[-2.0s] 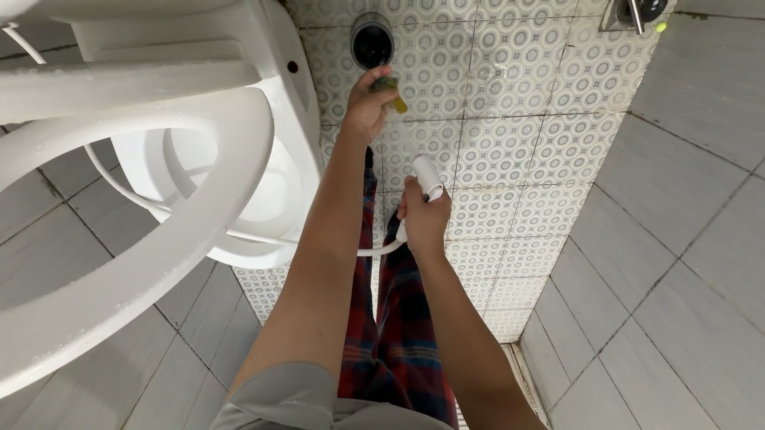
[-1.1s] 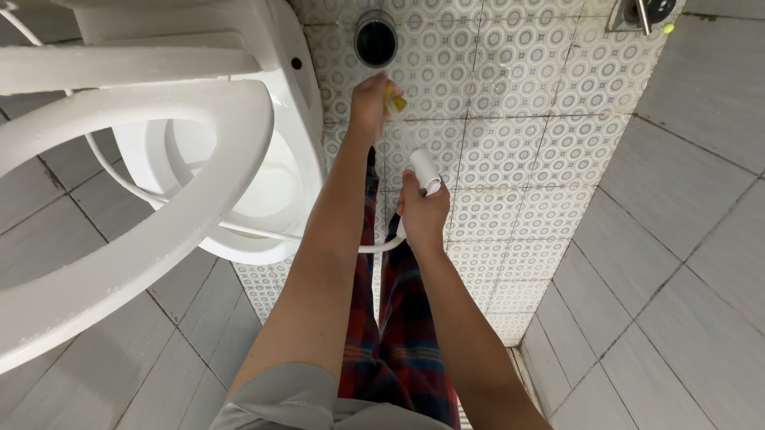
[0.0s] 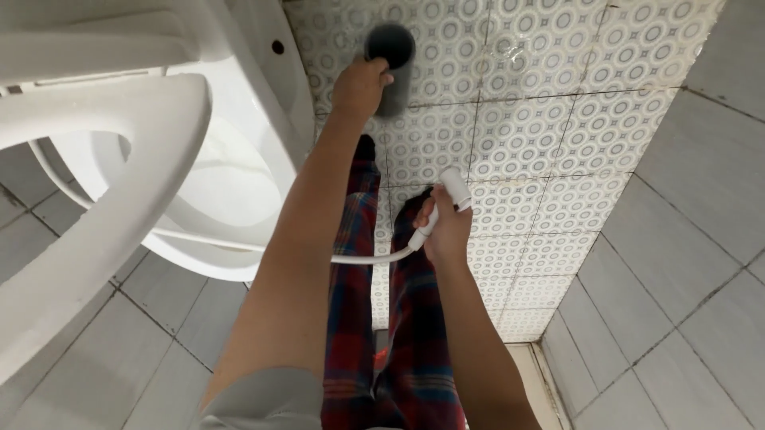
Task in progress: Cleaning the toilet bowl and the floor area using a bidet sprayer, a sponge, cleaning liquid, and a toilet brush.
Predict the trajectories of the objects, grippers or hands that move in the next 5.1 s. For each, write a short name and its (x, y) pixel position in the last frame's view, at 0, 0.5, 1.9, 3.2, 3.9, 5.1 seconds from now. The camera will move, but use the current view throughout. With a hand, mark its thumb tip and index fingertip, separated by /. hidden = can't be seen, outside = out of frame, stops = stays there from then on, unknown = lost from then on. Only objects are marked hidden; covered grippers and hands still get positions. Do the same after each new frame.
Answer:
white bidet sprayer: (445, 205) (462, 226) (469, 225) (466, 204) (467, 234) (460, 211)
yellow and green sponge: hidden (440, 102) hidden (374, 209) (377, 214) hidden
dark gray toilet brush holder: (390, 67) (507, 116) (425, 67) (427, 75) stops
left hand: (387, 71)/(378, 68) (469, 70)/(466, 75) (415, 103)/(412, 93) (392, 203)/(389, 200) (395, 209)/(392, 204) (403, 107)/(412, 91)
right hand: (435, 187)/(433, 188) (459, 209)/(455, 217) (463, 205)/(459, 208) (454, 191)/(448, 195) (453, 220)/(447, 228) (453, 196)/(450, 197)

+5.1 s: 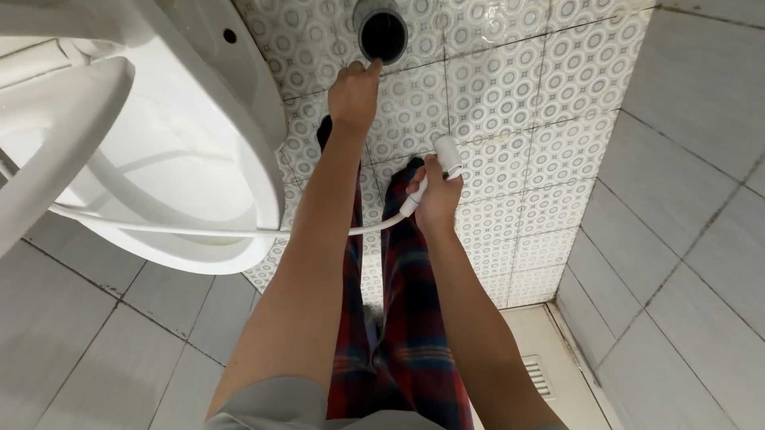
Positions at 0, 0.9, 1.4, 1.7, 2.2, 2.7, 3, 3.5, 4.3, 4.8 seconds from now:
white bidet sprayer: (436, 172) (438, 184) (439, 180) (435, 179) (426, 173) (421, 184) (421, 186) (430, 185) (437, 191) (435, 192)
yellow and green sponge: hidden (388, 108) (412, 82) (401, 96) (384, 118) (368, 136) hidden hidden (383, 98) (354, 98)
dark gray toilet brush holder: (381, 31) (455, 67) (501, 40) (404, 43) (372, 47) (376, 48) (376, 48) (398, 56) (454, 43) (404, 34)
left hand: (371, 81)/(378, 62) (388, 65)/(397, 67) (414, 32)/(428, 47) (407, 83)/(399, 76) (369, 87)/(368, 70) (372, 121)/(372, 121) (382, 110)/(374, 89) (383, 68)/(378, 64) (370, 52)/(389, 65) (335, 56)/(352, 65)
right hand: (427, 158)/(424, 159) (429, 167)/(427, 170) (433, 167)/(431, 168) (427, 164)/(426, 165) (418, 158)/(419, 159) (411, 169)/(412, 170) (412, 169)/(409, 172) (423, 170)/(422, 175) (431, 175)/(430, 177) (428, 176)/(426, 179)

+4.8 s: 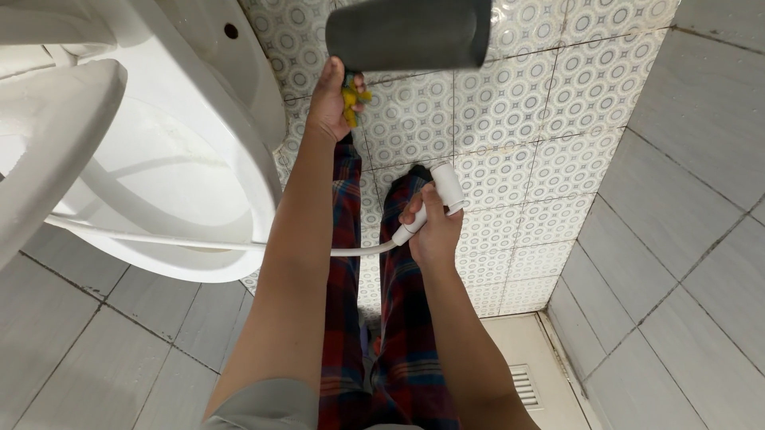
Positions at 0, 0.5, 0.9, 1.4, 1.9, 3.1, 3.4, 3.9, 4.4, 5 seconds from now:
white bidet sprayer: (434, 203) (428, 192) (418, 182) (375, 225) (366, 239) (357, 234) (355, 234) (350, 284) (358, 362) (391, 350)
yellow and green sponge: (354, 98) (350, 102) (347, 105) (354, 147) (330, 120) (311, 43) (298, 30) (292, 58) (305, 76) (313, 114)
dark gray toilet brush holder: (409, 33) (360, 39) (348, 48) stops
left hand: (335, 53)/(353, 63) (365, 75)/(359, 60) (357, 97)/(351, 92) (343, 115)/(348, 112) (308, 96)/(317, 102) (275, 18)/(303, 27) (254, 17)/(270, 4) (261, 16)/(287, 30) (273, 35)/(312, 50) (286, 83)/(291, 50)
right hand: (428, 185)/(426, 189) (420, 175)/(417, 179) (409, 166)/(410, 169) (359, 213)/(356, 219) (345, 232)/(344, 237) (332, 224)/(330, 229) (327, 217)/(327, 227) (317, 271)/(316, 267) (330, 344)/(331, 347) (355, 337)/(359, 331)

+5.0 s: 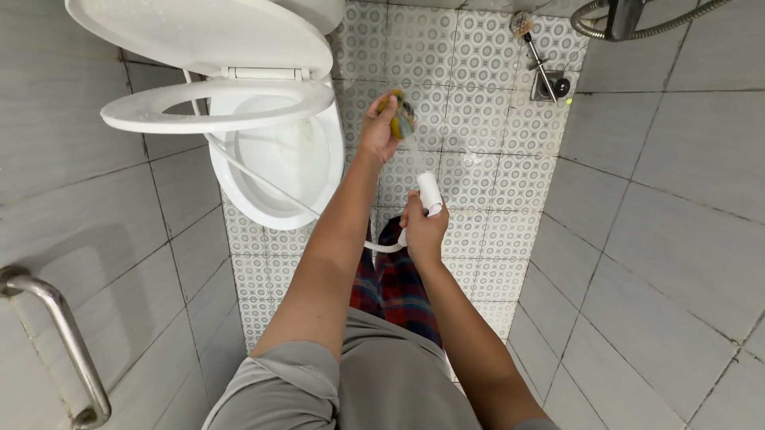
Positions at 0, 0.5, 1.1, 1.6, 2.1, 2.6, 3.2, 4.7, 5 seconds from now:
white bidet sprayer: (426, 204) (429, 193) (436, 191) (430, 192) (428, 194) (433, 198) (436, 198) (451, 242) (457, 252)
yellow and green sponge: (399, 113) (408, 96) (419, 98) (409, 103) (412, 107) (421, 119) (423, 122) hidden hidden
left hand: (396, 97)/(397, 89) (401, 74)/(406, 82) (410, 73)/(418, 70) (412, 99)/(411, 77) (415, 90)/(417, 110) (416, 103)/(418, 94) (418, 99)/(426, 116) (452, 260)/(443, 246) (455, 271)/(444, 258)
right hand: (411, 193)/(411, 196) (415, 180)/(415, 183) (422, 178)/(421, 182) (418, 178)/(418, 184) (417, 183)/(415, 186) (422, 186)/(421, 190) (425, 186)/(424, 191) (473, 197)/(458, 190) (471, 178)/(462, 183)

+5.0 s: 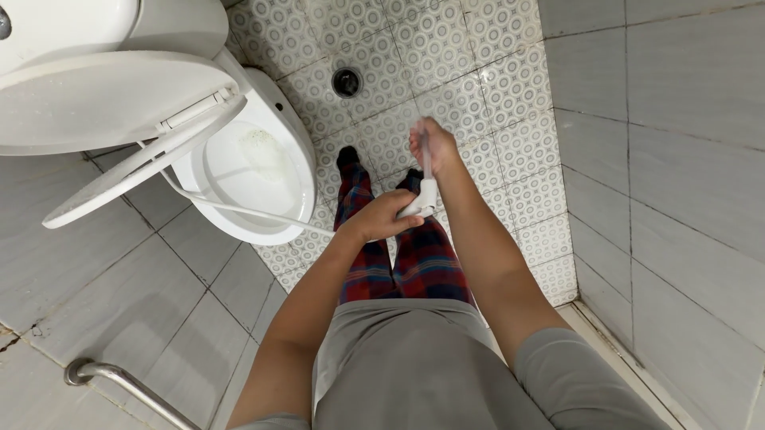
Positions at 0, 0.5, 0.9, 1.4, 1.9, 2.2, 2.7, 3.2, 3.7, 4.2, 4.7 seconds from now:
white bidet sprayer: (421, 201) (416, 178) (454, 190) (445, 217) (280, 382) outside outside outside outside outside hidden
yellow and green sponge: hidden hidden hidden (422, 305) outside outside outside outside outside outside outside
left hand: (423, 221)/(412, 211) (418, 204)/(413, 194) (446, 207)/(442, 188) (438, 217)/(421, 191) (311, 318)/(310, 314) (269, 361)/(267, 355) (121, 338)/(119, 325) (52, 279)/(48, 272) (46, 277)/(44, 268) (139, 349)/(125, 333) (279, 398)/(272, 385)
right hand: (424, 117)/(417, 126) (415, 115)/(411, 119) (448, 178)/(430, 167) (437, 189)/(432, 184) (317, 325)/(309, 308) (224, 361)/(215, 348) outside outside outside (151, 346)/(141, 328) (214, 418)/(204, 410)

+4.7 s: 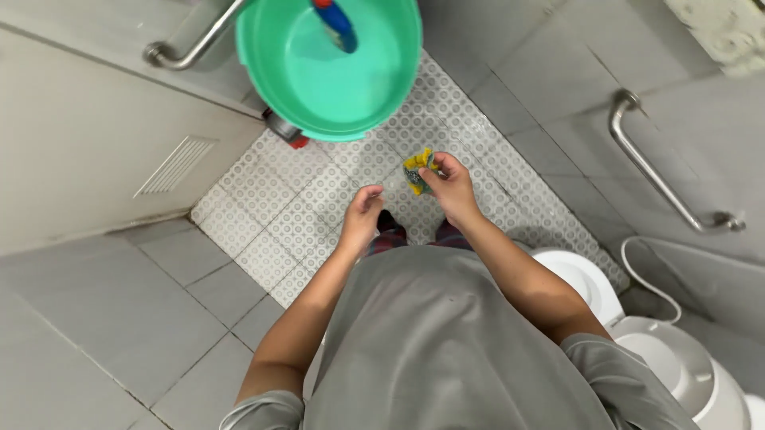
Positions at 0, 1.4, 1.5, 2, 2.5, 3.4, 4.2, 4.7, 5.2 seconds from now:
yellow and green sponge: (420, 171) (492, 78) (492, 78) (492, 78) (492, 78) (492, 78) (492, 78) hidden hidden
blue cleaner bottle with red cap: (336, 24) (336, 24) (336, 24) (336, 24) (336, 24) (481, 145) (677, 381) (677, 320) (697, 294)
left hand: (381, 200)/(383, 191) (434, 185)/(438, 181) (431, 186)/(433, 182) (445, 157)/(447, 149) (403, 64)/(392, 42) (467, 158)/(453, 140) (631, 356)/(637, 346) (649, 297)/(632, 297) (665, 276)/(669, 276)
right hand: (422, 170)/(423, 160) (476, 168)/(466, 166) (480, 168)/(470, 166) (457, 180)/(453, 168) (415, 91)/(430, 59) (441, 197)/(455, 175) (591, 363)/(609, 351) (596, 319)/(611, 309) (611, 300)/(619, 284)

